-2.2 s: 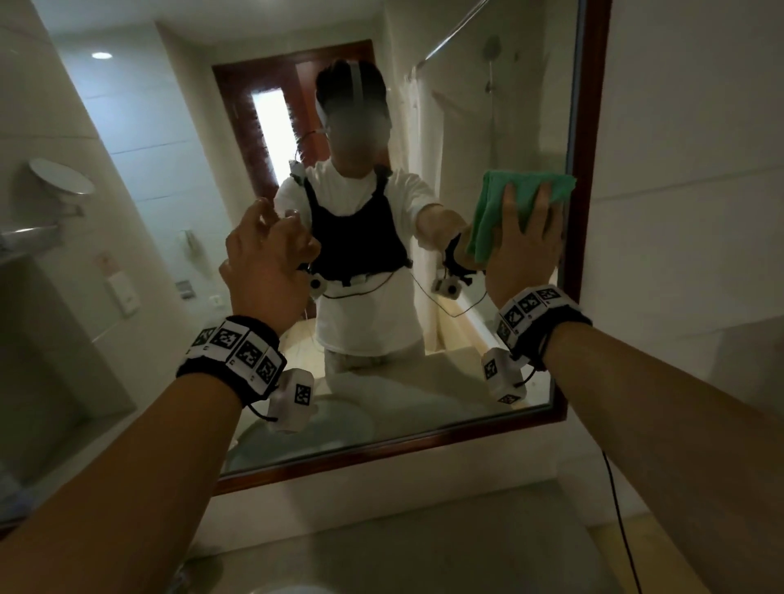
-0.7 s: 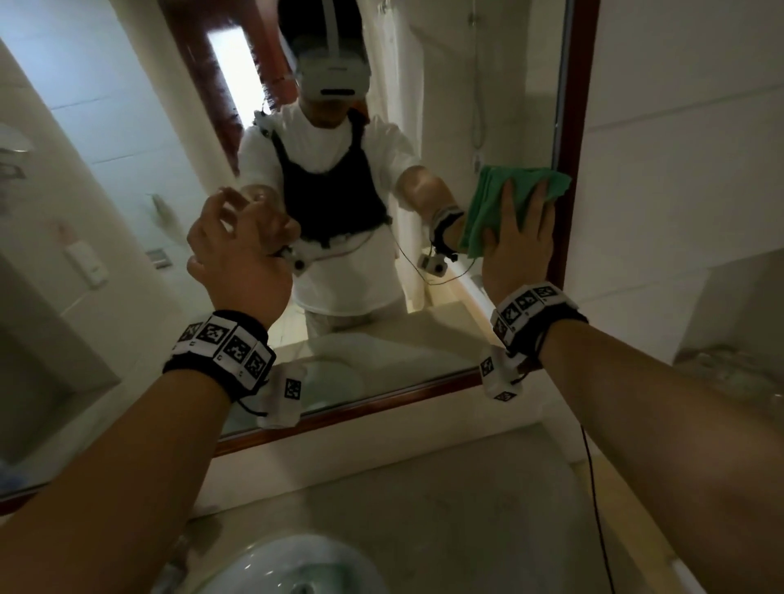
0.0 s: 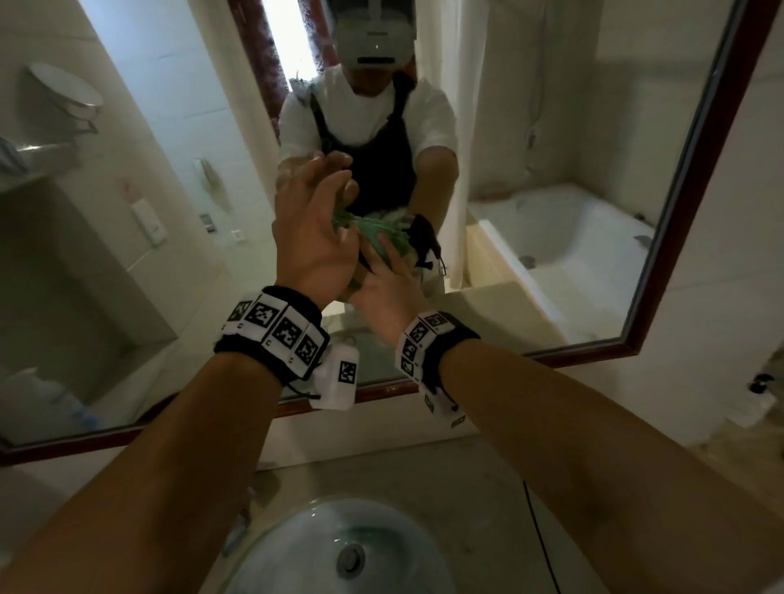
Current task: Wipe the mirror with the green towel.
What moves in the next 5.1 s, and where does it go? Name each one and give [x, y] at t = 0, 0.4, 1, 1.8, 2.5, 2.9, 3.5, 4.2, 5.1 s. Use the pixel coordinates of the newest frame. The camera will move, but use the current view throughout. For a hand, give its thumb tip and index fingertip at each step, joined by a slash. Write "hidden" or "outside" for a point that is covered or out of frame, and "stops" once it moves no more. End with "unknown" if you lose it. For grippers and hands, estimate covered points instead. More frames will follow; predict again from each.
green towel: [376, 239] [442, 229] [630, 198] [521, 238] [448, 291] [604, 273] [509, 313] [468, 352] [553, 297]
left hand: [343, 234]/[344, 178] [365, 238]/[363, 181] [383, 232]/[365, 174] [344, 272]/[324, 221] [348, 300]/[336, 256] [383, 313]/[366, 271] [371, 325]/[362, 279] [371, 331]/[366, 291] [384, 316]/[357, 277]
right hand: [358, 293]/[323, 264] [436, 272]/[416, 238] [611, 220]/[630, 179] [515, 249]/[518, 221] [438, 304]/[438, 289] [602, 279]/[605, 262] [501, 318]/[504, 303] [464, 364]/[460, 352] [544, 307]/[546, 289]

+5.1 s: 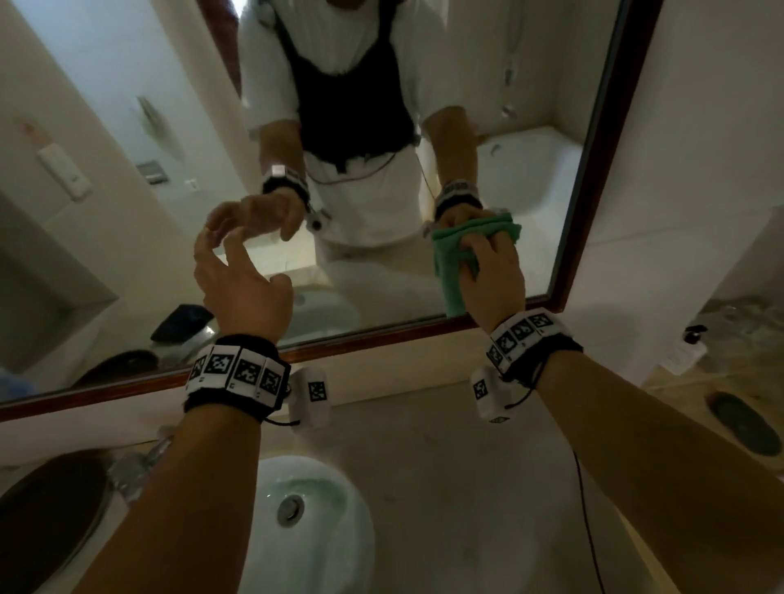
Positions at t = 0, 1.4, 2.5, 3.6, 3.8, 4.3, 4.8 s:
green towel: [469, 254] outside outside outside outside outside outside
left hand: [277, 278]/[243, 235] outside outside outside outside outside outside
right hand: [460, 265]/[463, 246] outside outside outside outside outside outside

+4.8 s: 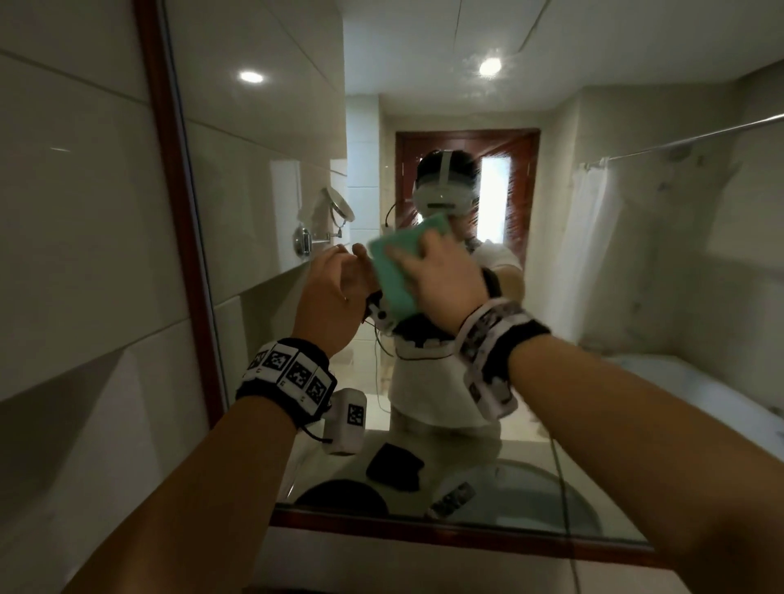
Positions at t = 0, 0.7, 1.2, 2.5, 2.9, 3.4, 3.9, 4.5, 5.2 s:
green towel: [410, 262] [343, 302] [383, 252] [245, 222] [389, 208] [330, 191] [482, 191] [422, 255] [275, 315]
left hand: [368, 290]/[360, 269] [319, 296]/[325, 285] [396, 295]/[400, 256] [273, 247]/[247, 199] [412, 245]/[416, 193] [353, 220]/[349, 165] [491, 222]/[503, 170] [430, 303]/[438, 247] [292, 339]/[288, 304]
right hand: [404, 303]/[392, 251] [332, 340]/[332, 303] [404, 257]/[405, 207] [465, 255]/[492, 191] [464, 257]/[490, 192] [464, 255]/[491, 190] [517, 246]/[526, 185] [480, 275]/[497, 210] [430, 346]/[454, 280]

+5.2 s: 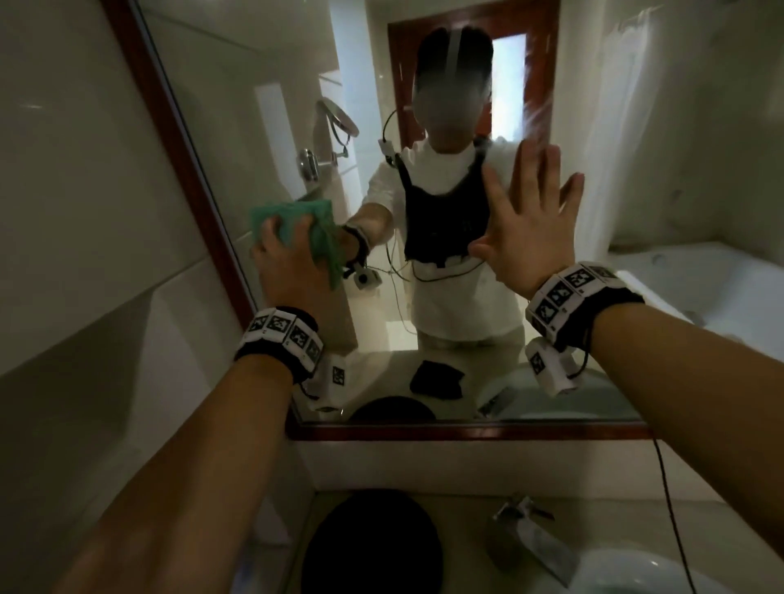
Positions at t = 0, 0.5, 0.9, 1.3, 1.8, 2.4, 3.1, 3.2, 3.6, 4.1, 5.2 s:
green towel: [298, 239] [288, 282] [339, 301] [433, 294] [291, 289] [413, 263] [595, 248] [595, 254] [499, 252] [724, 281] [602, 203]
left hand: [320, 263]/[309, 224] [304, 296]/[286, 273] [363, 321]/[339, 292] [461, 322]/[445, 285] [312, 305]/[276, 280] [434, 285]/[408, 247] [592, 285]/[606, 234] [581, 278]/[589, 236] [425, 282]/[425, 239] [520, 279]/[504, 226] [501, 280]/[493, 234]
right hand: [470, 249]/[494, 166] [471, 249]/[494, 169] [472, 246]/[495, 169] [473, 245]/[494, 172] [473, 246]/[494, 170] [500, 242]/[500, 185] [610, 280]/[605, 253] [588, 281]/[588, 243] [485, 281]/[477, 233] [725, 275]/[734, 252] [585, 217]/[587, 168]

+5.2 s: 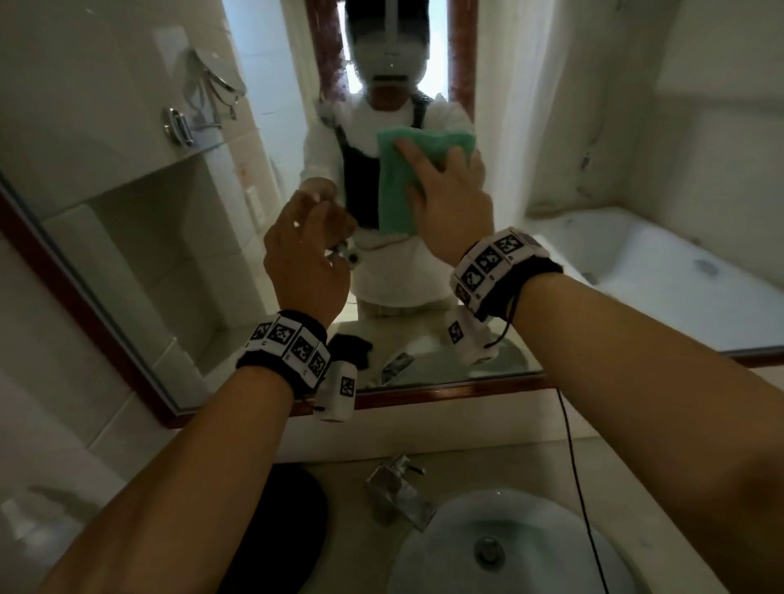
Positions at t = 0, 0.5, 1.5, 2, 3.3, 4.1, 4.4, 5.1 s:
green towel: [420, 175] [558, 242] [393, 299] [405, 301] [370, 287] [244, 307] [174, 329] [254, 329]
left hand: [338, 256]/[325, 208] [366, 257]/[329, 210] [321, 326]/[298, 278] [313, 332]/[298, 286] [385, 313]/[376, 285] [266, 318]/[242, 301] [196, 338]/[166, 329] [273, 337]/[253, 327]
right hand: [405, 190]/[404, 139] [555, 242]/[562, 208] [383, 313]/[380, 283] [398, 317]/[392, 282] [403, 312]/[388, 273] [352, 314]/[369, 265] [344, 316]/[367, 265] [344, 316]/[369, 265]

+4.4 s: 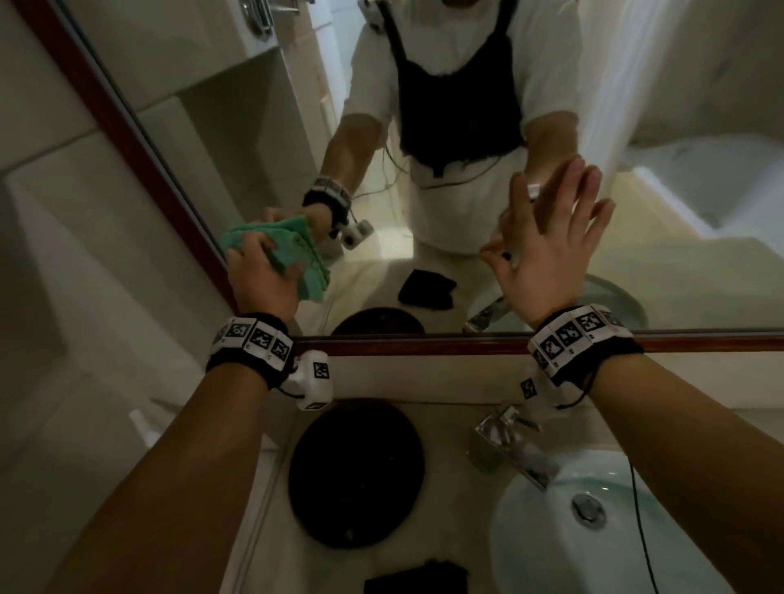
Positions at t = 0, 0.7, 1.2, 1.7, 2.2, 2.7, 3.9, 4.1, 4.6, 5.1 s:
green towel: [279, 252] [366, 256] [371, 271] [286, 308] [338, 315] [451, 312] [733, 296] [780, 292] [671, 265] [435, 264]
left hand: [301, 263]/[271, 251] [387, 267]/[364, 254] [396, 281]/[368, 273] [301, 316]/[277, 310] [355, 324]/[333, 319] [452, 334]/[452, 314] [441, 260]/[417, 260] [438, 262]/[410, 261] [428, 274]/[414, 261] [382, 278]/[382, 250]
right hand: [480, 246]/[525, 178] [478, 246]/[524, 180] [483, 246]/[527, 182] [473, 273]/[511, 218] [475, 276]/[507, 227] [498, 313]/[490, 273] [724, 316]/[737, 295] [770, 305]/outside [662, 287]/[670, 259] [435, 296]/[424, 242]

